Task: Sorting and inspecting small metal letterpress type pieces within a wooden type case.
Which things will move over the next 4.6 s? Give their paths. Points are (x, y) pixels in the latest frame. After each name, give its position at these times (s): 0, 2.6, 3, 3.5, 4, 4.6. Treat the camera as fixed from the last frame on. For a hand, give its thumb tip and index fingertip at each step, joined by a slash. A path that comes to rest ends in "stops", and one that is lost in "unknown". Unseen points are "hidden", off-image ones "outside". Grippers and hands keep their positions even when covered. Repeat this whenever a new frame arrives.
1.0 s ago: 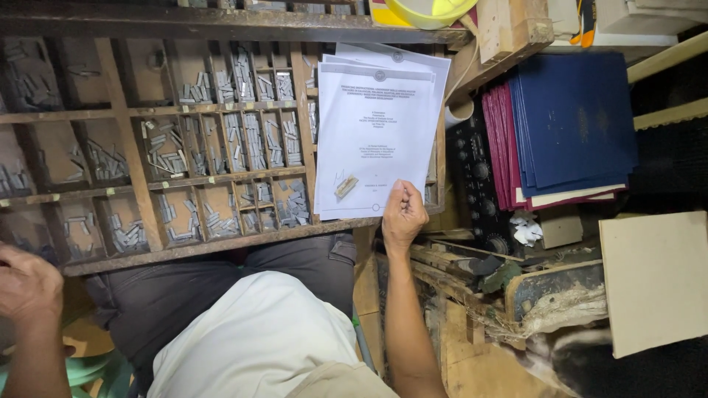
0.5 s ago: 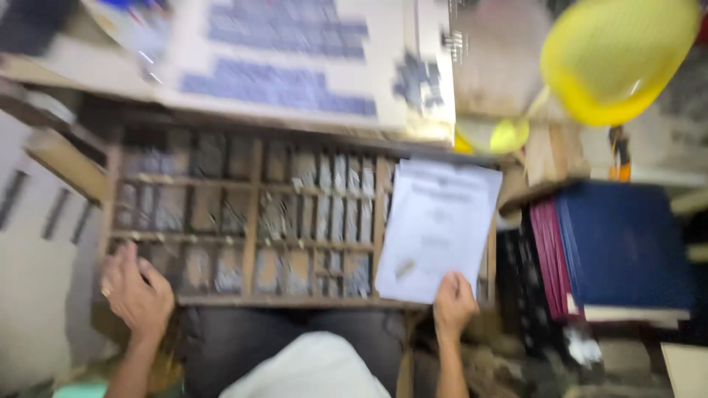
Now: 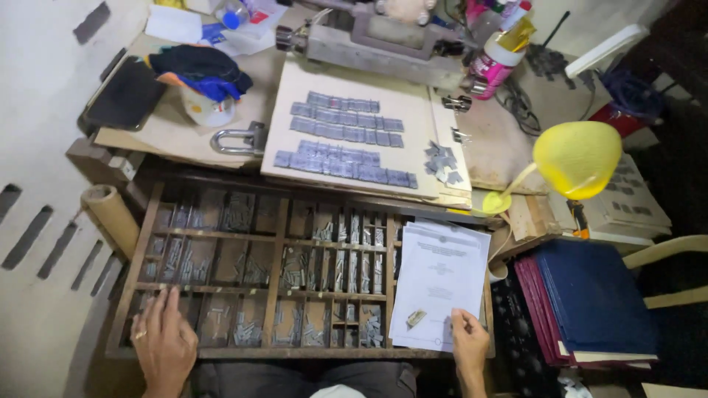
small metal type piece: hidden hidden (299, 324) (355, 347) (359, 353) (362, 355)
left hand: (175, 316)/(177, 289) (217, 351)/(213, 341) (271, 334)/(270, 323) (349, 354)/(353, 345) (352, 355)/(354, 350) (355, 348)/(361, 351)
right hand: (453, 311)/(450, 311) (163, 332)/(157, 333) (306, 321)/(301, 319) (359, 348)/(355, 345) (367, 354)/(360, 354) (366, 356)/(361, 359)

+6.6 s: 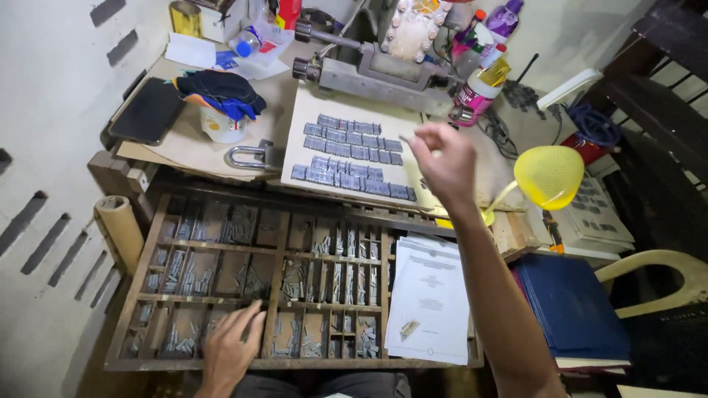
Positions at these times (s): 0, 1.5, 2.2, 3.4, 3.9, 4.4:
left hand: (265, 322)/(262, 302) (256, 332)/(257, 313) (252, 329)/(256, 314) (255, 332)/(255, 315) (250, 322)/(254, 311) (255, 321)/(261, 315)
right hand: (410, 141)/(412, 138) (384, 123)/(379, 135) (452, 170)/(444, 167) (385, 123)/(382, 133) (405, 127)/(402, 137) (334, 326)/(329, 322)

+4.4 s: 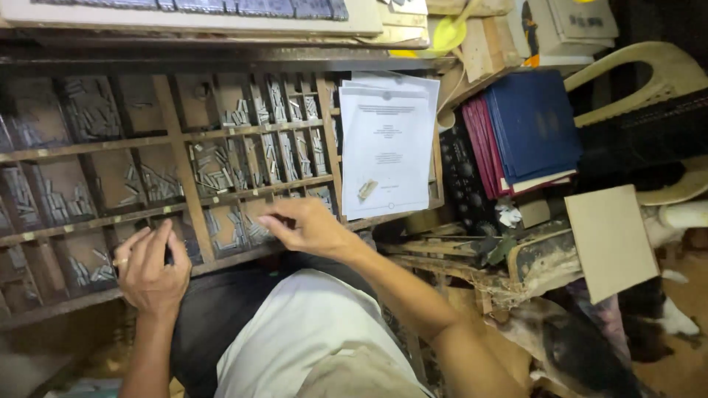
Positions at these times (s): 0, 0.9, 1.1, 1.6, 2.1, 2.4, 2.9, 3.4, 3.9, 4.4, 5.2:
small bunch of metal type pieces: hidden hidden hidden hidden hidden (147, 182) (192, 223) (209, 226) (176, 280) (69, 332) (40, 333)
left hand: (165, 230)/(170, 222) (160, 231)/(168, 222) (168, 232)/(167, 222) (165, 237)/(165, 227) (159, 241)/(156, 230) (148, 232)/(137, 222) (166, 242)/(164, 227) (200, 248)/(198, 232) (172, 299)/(173, 276) (76, 334)/(48, 321) (44, 338)/(28, 324)
right hand: (262, 221)/(256, 216) (282, 220)/(281, 226) (280, 217)/(277, 217) (123, 148)/(122, 149) (89, 129)/(95, 116) (152, 173)/(155, 176) (216, 208)/(208, 205) (228, 218)/(226, 219) (206, 260)/(203, 256) (116, 251)/(113, 244) (50, 168)/(53, 163)

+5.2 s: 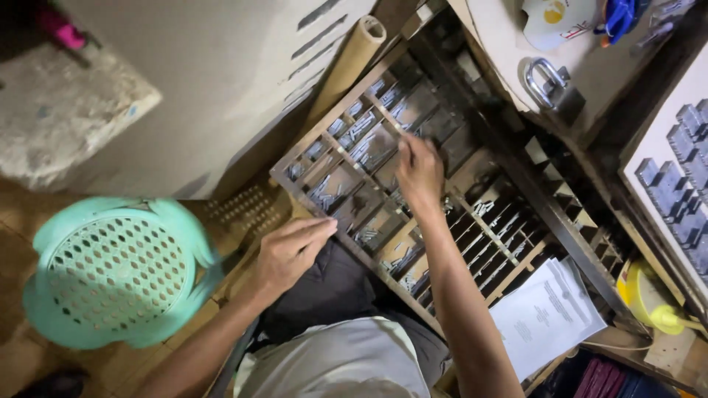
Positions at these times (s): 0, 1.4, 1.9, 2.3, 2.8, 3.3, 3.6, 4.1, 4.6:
small bunch of metal type pieces: (333, 224) (311, 198) (312, 208) (318, 209) (311, 203) (323, 210) (354, 237) (375, 266) (355, 259)
left hand: (328, 227)/(338, 215) (313, 215)/(306, 191) (310, 214)/(312, 197) (315, 210)/(323, 198) (311, 210)/(317, 201) (322, 214)/(329, 203) (353, 242)/(361, 225) (365, 274)/(371, 255) (345, 267)/(359, 256)
right hand: (403, 145)/(400, 141) (395, 101)/(399, 101) (405, 104)/(409, 102) (392, 103)/(396, 104) (393, 102)/(411, 99) (385, 187)/(390, 183) (390, 236)/(394, 218) (383, 269)/(385, 256) (346, 214)/(348, 212)

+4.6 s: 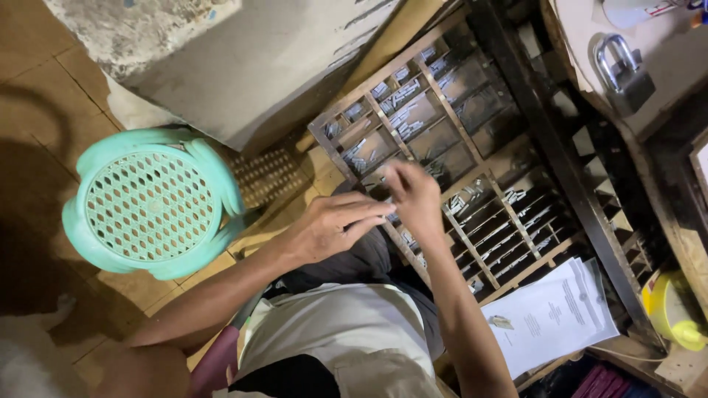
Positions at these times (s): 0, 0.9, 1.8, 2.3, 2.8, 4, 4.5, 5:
small bunch of metal type pieces: (391, 210) (384, 195) (393, 195) (395, 205) (389, 203) (389, 189) (387, 188) (395, 193)
left hand: (379, 217)/(396, 206) (379, 197)/(390, 192) (392, 197)/(400, 181) (389, 210)/(406, 190) (379, 202)/(394, 196) (386, 191)/(396, 186) (386, 189)/(395, 183) (394, 192)/(403, 186)
right hand: (382, 171)/(383, 170) (353, 134)/(357, 130) (419, 192)/(418, 179) (396, 209)/(398, 200) (428, 156)/(435, 146) (414, 157)/(419, 151) (427, 153)/(426, 150) (440, 157)/(437, 148)

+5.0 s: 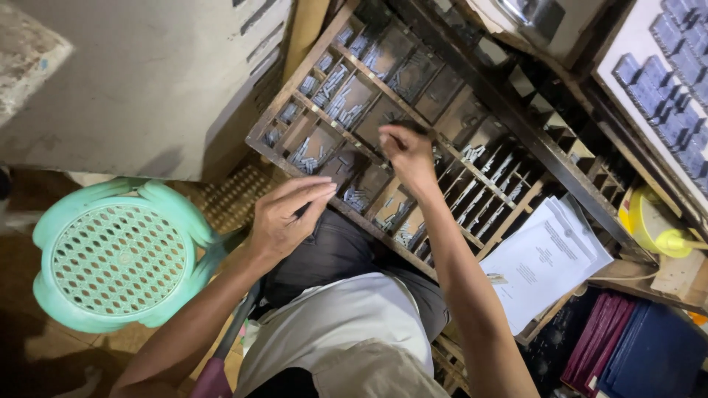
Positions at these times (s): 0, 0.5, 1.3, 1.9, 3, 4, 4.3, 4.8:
small bunch of metal type pieces: (333, 188) (381, 205) (404, 235) (443, 225) (455, 224) (461, 238) (463, 239) (470, 251)
left hand: (332, 187)/(338, 179) (375, 207)/(390, 190) (400, 238)/(420, 237) (435, 222)/(449, 224) (453, 224)/(471, 212) (457, 239)/(471, 224) (457, 242)/(472, 227) (462, 248)/(479, 249)
right hand: (385, 138)/(381, 129) (396, 209)/(402, 194) (402, 235)/(399, 235) (478, 224)/(477, 219) (454, 206)/(465, 197) (461, 203)/(467, 197) (465, 203)/(466, 199) (485, 258)/(488, 250)

